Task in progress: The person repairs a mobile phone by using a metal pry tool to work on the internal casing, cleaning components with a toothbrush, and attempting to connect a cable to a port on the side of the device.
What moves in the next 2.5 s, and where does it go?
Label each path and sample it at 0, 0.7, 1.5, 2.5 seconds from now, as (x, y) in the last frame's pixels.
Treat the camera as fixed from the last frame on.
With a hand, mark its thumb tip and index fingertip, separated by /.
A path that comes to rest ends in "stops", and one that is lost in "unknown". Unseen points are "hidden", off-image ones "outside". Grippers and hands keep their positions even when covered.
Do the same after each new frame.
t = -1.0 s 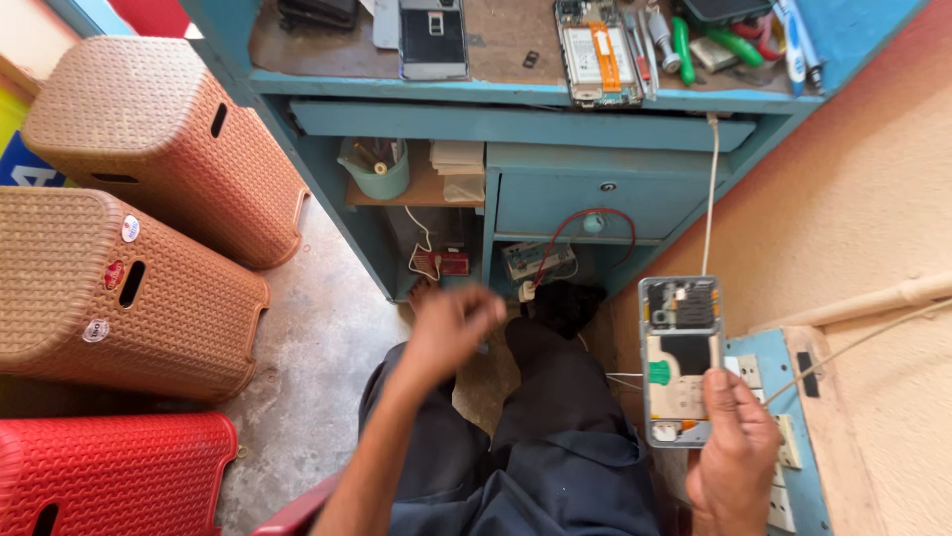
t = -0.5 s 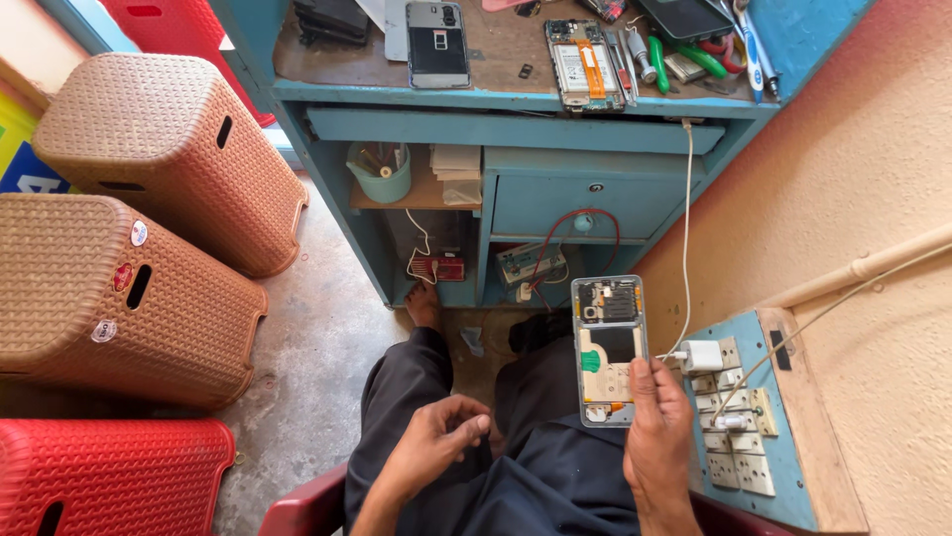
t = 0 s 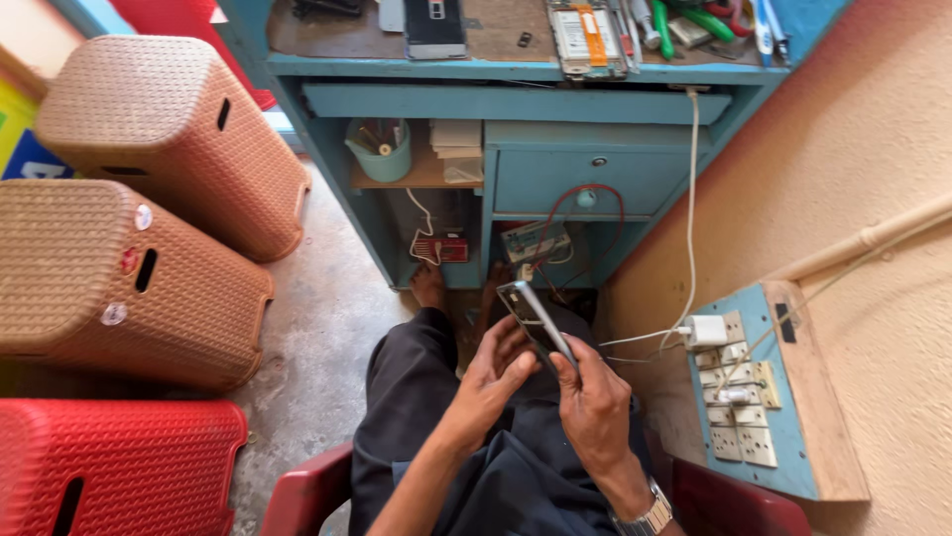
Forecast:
opened phone casing with green sticker: (537, 326) (520, 378) stops
flat metal pry tool: (631, 33) (631, 33) (631, 33) (647, 301)
left hand: (527, 354)/(516, 317) (509, 348)/(536, 338) (502, 331)/(555, 347) (499, 330)/(556, 347)
right hand: (556, 352)/(567, 335) (627, 305)/(629, 305) (656, 59)/(668, 29) (688, 273)/(677, 283)

